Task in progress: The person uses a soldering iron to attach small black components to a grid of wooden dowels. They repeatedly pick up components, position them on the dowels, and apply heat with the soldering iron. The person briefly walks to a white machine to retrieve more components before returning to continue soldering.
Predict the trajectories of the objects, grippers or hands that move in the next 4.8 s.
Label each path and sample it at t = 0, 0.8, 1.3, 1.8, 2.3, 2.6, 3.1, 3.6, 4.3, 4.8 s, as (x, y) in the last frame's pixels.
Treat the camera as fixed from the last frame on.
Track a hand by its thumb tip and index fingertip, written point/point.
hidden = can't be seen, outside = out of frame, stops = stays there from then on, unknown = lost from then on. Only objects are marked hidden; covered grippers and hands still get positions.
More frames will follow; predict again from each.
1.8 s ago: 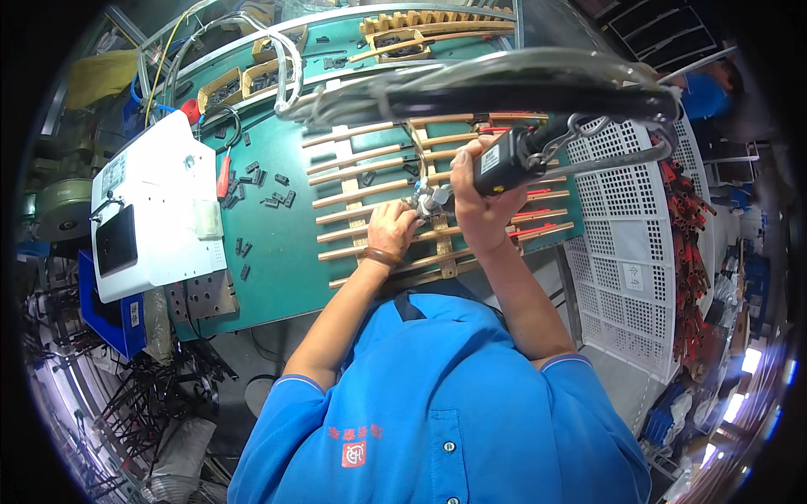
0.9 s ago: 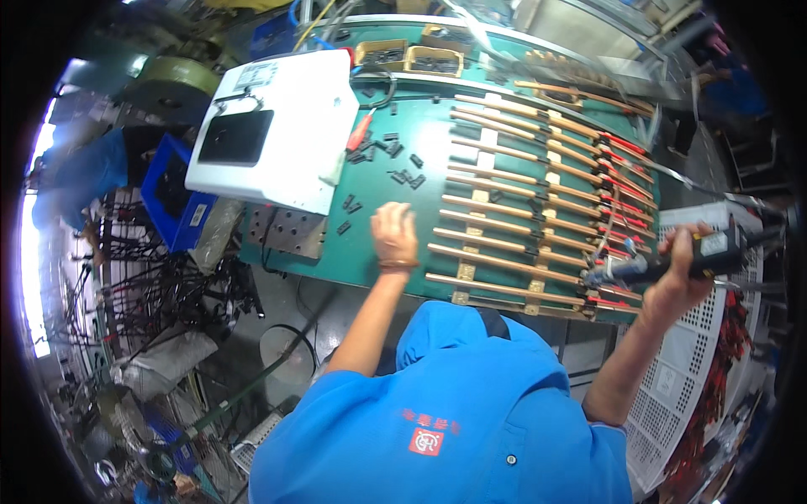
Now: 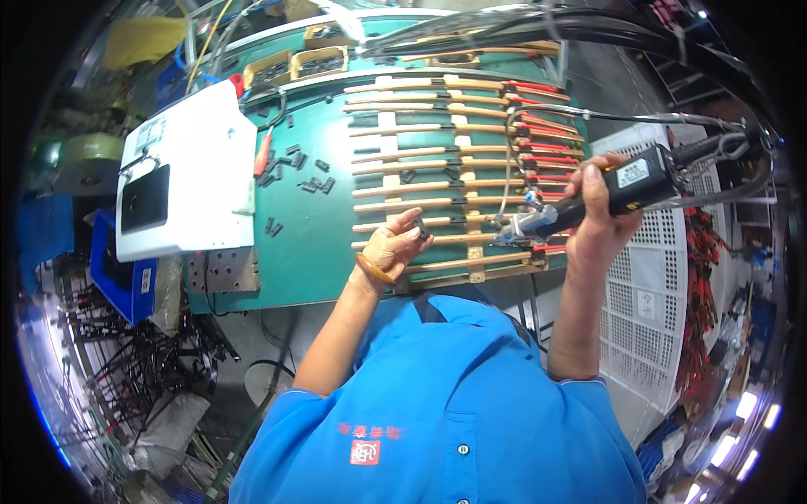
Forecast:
black electric screwdriver: (612, 193) (579, 199) (563, 197) (552, 202) (538, 220) (528, 221) (626, 213) (618, 205) (613, 203) (603, 228)
small black plastic clip: (422, 232) (459, 240) stops
small black plastic clip: hidden hidden hidden hidden hidden hidden hidden hidden (442, 255) (444, 276)
left hand: (416, 234)/(419, 211) (450, 246)/(450, 238) (452, 245)/(451, 238) (450, 245)/(449, 237) (449, 244)/(445, 238) (448, 244)/(448, 233) (347, 220)/(345, 211) (368, 213)/(367, 199) (433, 260)/(439, 250) (441, 282)/(444, 273)
right hand: (589, 168)/(606, 154) (549, 182)/(572, 167) (528, 183)/(549, 170) (515, 192)/(539, 176) (502, 204)/(513, 204) (494, 206)/(508, 205) (602, 190)/(617, 175) (598, 184)/(611, 168) (584, 185)/(600, 167) (573, 212)/(593, 196)

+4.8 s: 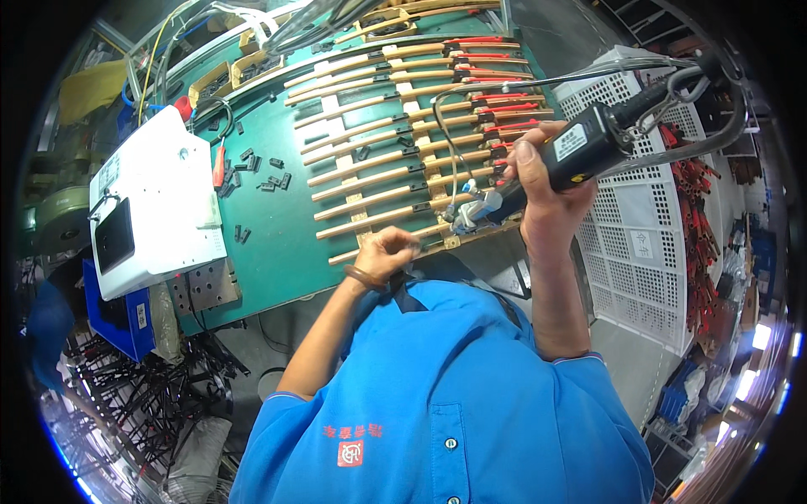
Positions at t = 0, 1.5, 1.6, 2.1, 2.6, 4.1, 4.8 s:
black electric screwdriver: (561, 157) (540, 165) (539, 167) (526, 172) (508, 196) (535, 167) (547, 181)
small black plastic clip: (415, 247) (432, 230) (431, 231) (427, 233) hidden (422, 230) (432, 232)
left hand: (413, 255)/(414, 244) (428, 239)/(429, 231) (427, 238)/(428, 230) (426, 239)/(424, 230) (426, 238)/(420, 230) (423, 235)/(419, 226) (363, 233)/(362, 221)
right hand: (521, 146)/(541, 125) (497, 159)/(519, 140) (494, 160)/(516, 143) (481, 167)/(504, 147) (464, 187)/(485, 167) (500, 159)/(518, 137) (511, 165)/(529, 143)

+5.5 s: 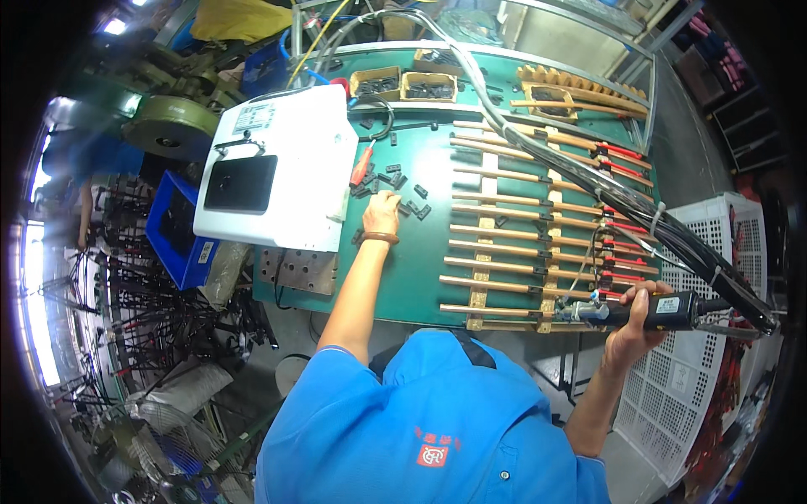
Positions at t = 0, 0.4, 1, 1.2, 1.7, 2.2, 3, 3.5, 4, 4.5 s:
black electric screwdriver: (653, 311) (655, 307) (647, 324) (641, 331) (643, 325) (641, 322) (648, 290) (656, 251) (637, 233) (637, 233)
left hand: (395, 203)/(397, 199) (385, 205)/(387, 204) (484, 301)/(488, 302) (504, 314)/(509, 315) (508, 322)/(513, 324) (515, 318)/(518, 317) (494, 319)/(505, 328) (377, 386)/(380, 385) (354, 399)/(355, 396) (395, 383)/(392, 380)
right hand: (640, 291)/(657, 281) (634, 285)/(652, 275) (618, 301)/(638, 286) (614, 306)/(634, 291) (613, 302)/(633, 287) (609, 300)/(630, 286) (618, 264)/(634, 252) (634, 222)/(648, 212) (411, 377)/(410, 371) (378, 317)/(370, 303)

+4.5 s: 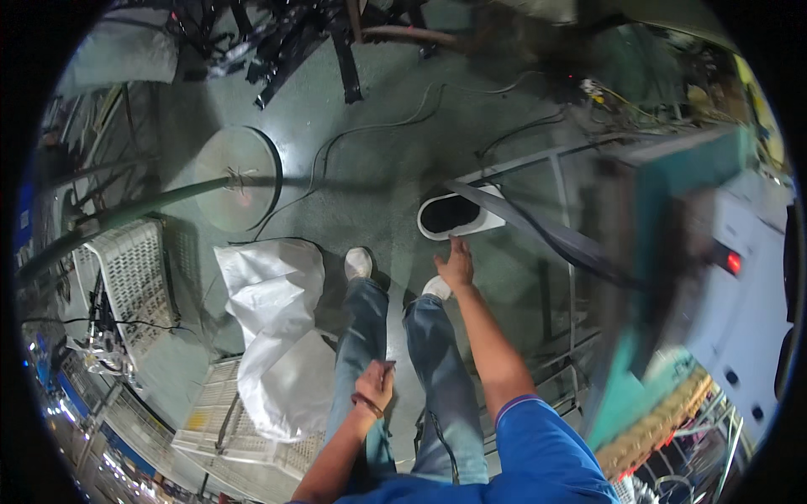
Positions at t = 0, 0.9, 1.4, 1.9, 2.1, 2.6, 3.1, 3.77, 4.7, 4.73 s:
handful of small black parts: hidden hidden (477, 231) (482, 284) (499, 326) (527, 458) outside hidden hidden hidden
left hand: (389, 370)/(390, 364) (393, 352)/(393, 346) (401, 356)/(403, 349) (381, 350)/(382, 344) (331, 349)/(331, 344) (357, 299)/(356, 286) unknown
right hand: (437, 256)/(452, 234) (452, 219)/(462, 206) (475, 222)/(480, 219) (491, 274)/(495, 265) (508, 317)/(513, 304) (534, 453)/(543, 433) outside/(620, 500) unknown

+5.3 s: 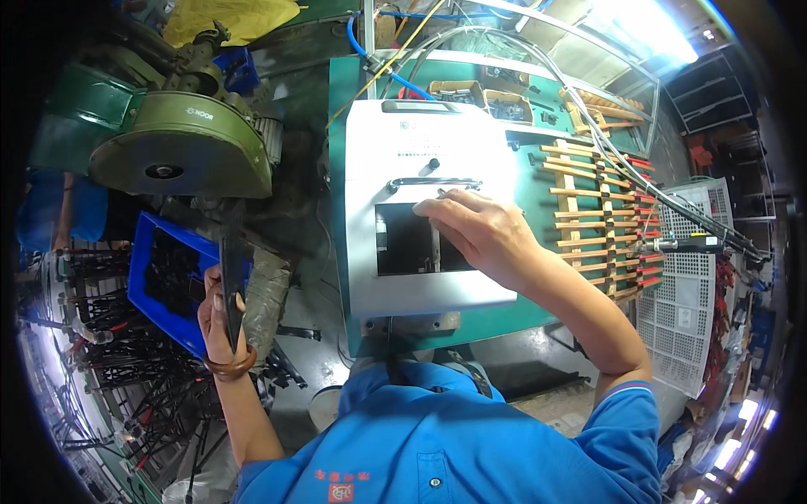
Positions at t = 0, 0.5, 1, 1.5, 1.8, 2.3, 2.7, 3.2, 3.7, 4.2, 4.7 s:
black smartphone: (232, 280) (256, 314) (360, 432) (438, 425) (447, 404) (460, 372) (457, 375) (457, 376) (466, 366) (462, 394) (387, 413)
handful of small black parts: hidden hidden hidden hidden hidden hidden hidden hidden (420, 281) (438, 335) (486, 376)
left hand: (213, 299)/(229, 293) (241, 347)/(266, 355) (366, 458)/(363, 446) (421, 437)/(422, 432) (450, 397)/(455, 397) (440, 385)/(448, 383) (438, 386)/(447, 385) (438, 389)/(447, 387) (449, 379)/(454, 379) (446, 405)/(451, 401) (388, 432)/(391, 428)
right hand: (440, 228)/(430, 216) (467, 215)/(429, 190) (455, 202)/(406, 195) (435, 399)/(428, 398) (420, 316)/(411, 301) (409, 297)/(405, 278) (410, 299)/(406, 284) (418, 273)/(410, 265) (413, 279)/(414, 276) (431, 332)/(430, 326) (480, 377)/(473, 364)

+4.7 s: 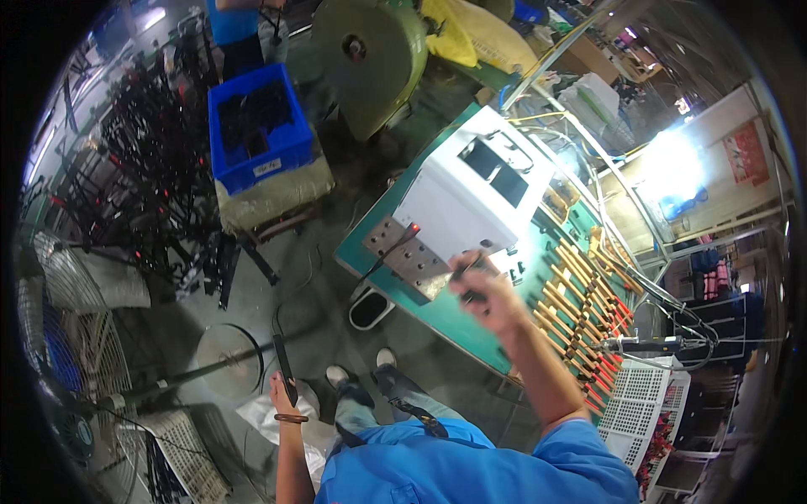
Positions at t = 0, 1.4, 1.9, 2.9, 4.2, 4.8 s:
black smartphone: (285, 368) (276, 227) (436, 134) (498, 191) (489, 176) hidden
handful of small black parts: (470, 282) (497, 165) hidden hidden hidden hidden
left hand: (276, 376)/(281, 376) (291, 244)/(296, 252) (413, 157)/(398, 150) (472, 184)/(473, 170) (344, 283)/(341, 272) (385, 419)/(374, 413)
right hand: (467, 277)/(468, 262) (491, 166)/(484, 157) (543, 211)/(547, 203) (491, 297)/(493, 294) (391, 357)/(386, 348) (370, 322)/(373, 309)

